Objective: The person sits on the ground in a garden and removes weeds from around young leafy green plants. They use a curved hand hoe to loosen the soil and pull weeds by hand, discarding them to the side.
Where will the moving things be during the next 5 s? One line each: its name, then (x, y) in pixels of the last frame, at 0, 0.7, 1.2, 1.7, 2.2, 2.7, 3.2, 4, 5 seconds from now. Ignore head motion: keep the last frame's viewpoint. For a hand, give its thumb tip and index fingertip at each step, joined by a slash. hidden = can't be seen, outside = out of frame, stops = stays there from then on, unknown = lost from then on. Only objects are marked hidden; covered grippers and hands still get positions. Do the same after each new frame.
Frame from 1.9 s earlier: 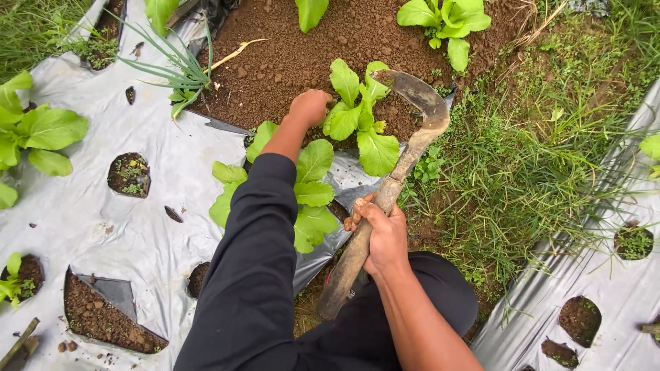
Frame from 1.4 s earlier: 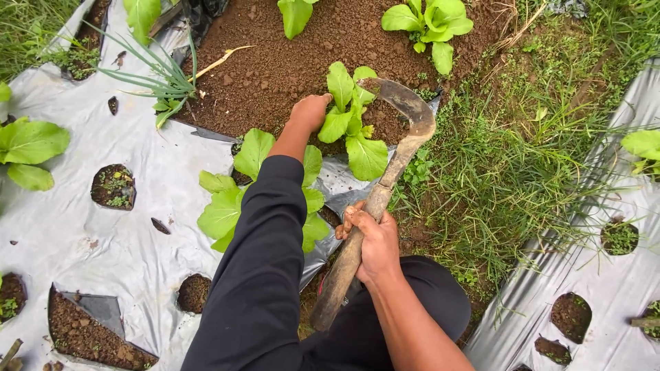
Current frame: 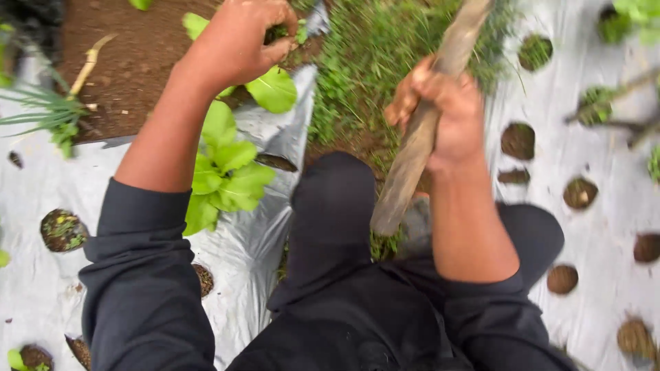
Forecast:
curved sickle with wooden handle: (438, 88) (534, 134) (404, 71) (222, 96) (242, 98) (247, 92) (254, 95) (248, 97) (486, 69)
left hand: (286, 46)/(285, 38) (402, 182)/(423, 182) (216, 69)/(215, 57) (176, 84)/(181, 78) (204, 87)/(214, 76) (222, 83)/(216, 70) (225, 72)/(220, 66) (206, 65)/(206, 65) (375, 102)/(378, 99)
right hand: (422, 78)/(423, 77) (506, 129)/(514, 128) (388, 95)/(388, 95) (221, 113)/(231, 116) (241, 113)/(248, 117) (236, 110)/(255, 110) (248, 112)/(261, 114) (241, 114)/(255, 115) (467, 84)/(464, 80)

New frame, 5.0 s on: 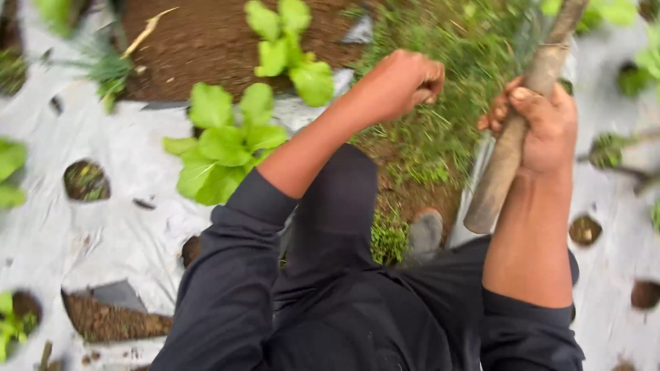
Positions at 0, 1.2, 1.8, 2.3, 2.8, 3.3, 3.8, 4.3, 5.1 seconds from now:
curved sickle with wooden handle: (538, 82) (531, 129) (329, 95) (228, 137) (229, 135) stops
left hand: (425, 97)/(429, 95) (420, 190)/(424, 190) (226, 150)/(230, 137) (78, 164)/(73, 159) (72, 160)/(72, 150) (70, 160)/(75, 159) (44, 163)/(44, 159) (71, 162)/(68, 157) (51, 159)/(47, 152)
right hand: (518, 94)/(515, 90) (524, 121)/(519, 113) (330, 129)/(312, 117) (232, 157)/(228, 152) stops

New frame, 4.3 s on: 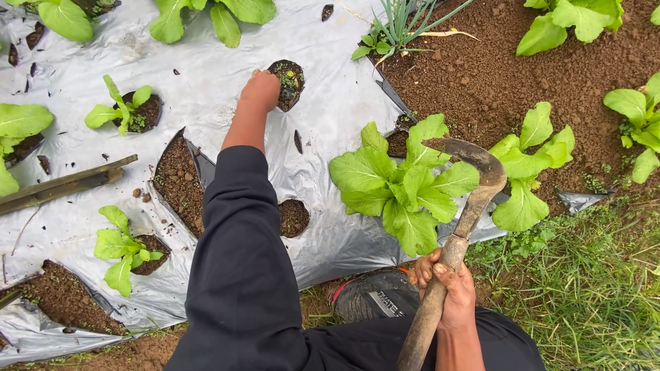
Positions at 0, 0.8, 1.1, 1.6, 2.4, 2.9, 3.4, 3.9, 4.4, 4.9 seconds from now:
curved sickle with wooden handle: (453, 253) (455, 253) (452, 253) (451, 253) (450, 253) (450, 251) (451, 253) (518, 284) outside outside
clump of small weeds with soil: (289, 80) (289, 80) (289, 80) (289, 80) (293, 80) (300, 78) (278, 68) (367, 102) (614, 353) hidden
left hand: (268, 93)/(270, 87) (265, 82)/(269, 76) (281, 92)/(282, 74) (276, 85)/(280, 84) (293, 87)/(292, 83) (298, 80)/(300, 78) (284, 72)/(286, 69) (366, 95)/(367, 89) (591, 347)/(611, 351) outside
right hand: (437, 269)/(433, 258) (439, 270)/(435, 259) (437, 271)/(432, 259) (436, 272)/(431, 260) (435, 272)/(430, 260) (434, 270)/(429, 259) (435, 270)/(432, 258) (494, 296)/(492, 282) outside outside

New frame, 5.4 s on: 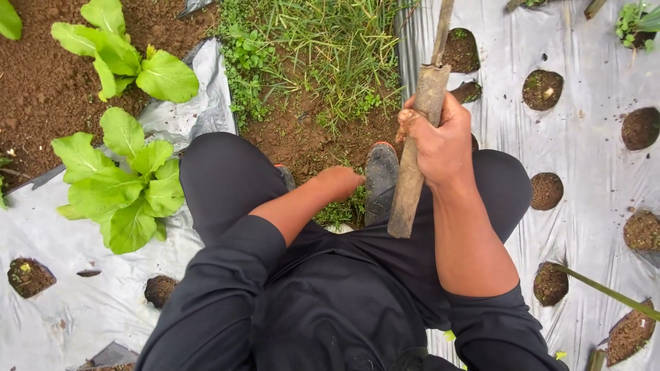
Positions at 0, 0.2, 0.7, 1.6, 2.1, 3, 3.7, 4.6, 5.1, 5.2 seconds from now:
curved sickle with wooden handle: (429, 103) (423, 107) (422, 100) (360, 91) (400, 80) (437, 23) (434, 28) (436, 25) (444, 38) (450, 40)
small tuft of grassy weeds: hidden hidden hidden hidden hidden (332, 82) (345, 78) (345, 86) (341, 88) (341, 90)
left hand: (348, 187)/(357, 186) (350, 192)/(362, 186) (345, 193)/(351, 189) (343, 64)/(355, 67) (336, 120)/(339, 121) (356, 109)/(365, 98) (346, 90)/(347, 91) (344, 98)/(344, 94) (340, 98)/(339, 98) (338, 98)/(338, 98)
right hand: (405, 115)/(407, 107) (401, 114)/(405, 109) (398, 113)/(403, 106) (344, 115)/(354, 114) (375, 91)/(383, 92) (414, 42)/(424, 34) (411, 32)/(423, 37) (413, 32)/(425, 39) (424, 44)/(433, 48) (433, 45)/(442, 47)

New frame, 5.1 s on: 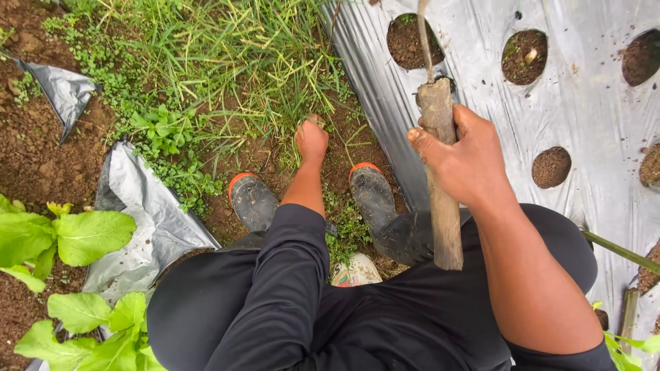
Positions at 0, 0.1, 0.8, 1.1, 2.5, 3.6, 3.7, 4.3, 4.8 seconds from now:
curved sickle with wooden handle: (437, 115) (444, 106) (465, 79) (466, 76) (467, 74) (467, 74) (473, 68) (485, 125) (517, 137)
small tuft of grassy weeds: (318, 120) (318, 122) (311, 119) (311, 123) (318, 129) (312, 170) (315, 178) hidden hidden
left hand: (319, 126)/(318, 124) (318, 126)/(317, 125) (309, 123)/(317, 114) (309, 127)/(315, 116) (314, 134)/(318, 123) (324, 181)/(323, 176) (325, 187)/(323, 182) (314, 193)/(319, 190) (318, 196)/(319, 193)
right hand: (414, 131)/(425, 127) (424, 121)/(435, 114) (454, 87)/(455, 82) (456, 88)/(456, 82) (453, 78)/(456, 80) (454, 76)/(458, 79) (460, 73)/(463, 73) (481, 73)/(488, 69) (515, 58)/(497, 82)

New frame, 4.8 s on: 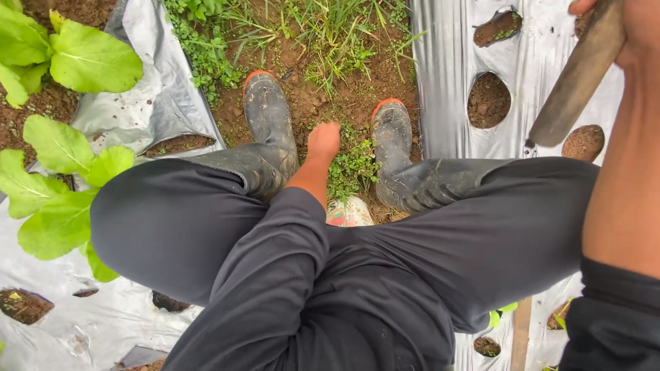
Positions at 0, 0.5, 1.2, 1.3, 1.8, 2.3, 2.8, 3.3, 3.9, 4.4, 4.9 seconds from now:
curved sickle with wooden handle: (583, 72) (503, 80) (568, 74) (568, 50) (588, 33) (590, 24) (562, 5) (594, 11) (580, 8) (585, 3) (584, 8)
left hand: (333, 135)/(335, 133) (334, 159)/(333, 160) (331, 114)/(331, 114) (322, 109)/(323, 102) (315, 79)/(317, 72) (308, 85)/(315, 75) (335, 135)/(340, 131) (343, 98)/(322, 93) (330, 135)/(336, 135) (356, 101)/(355, 97) (349, 82)/(348, 79)
right hand: outside/(579, 3) (493, 20)/(499, 21) outside (548, 18)/outside (542, 46)/(553, 37) (548, 40)/(555, 30) (518, 12)/outside (546, 35)/(564, 19) (529, 36)/(547, 21) (532, 33)/(548, 20) (535, 35)/(553, 19)

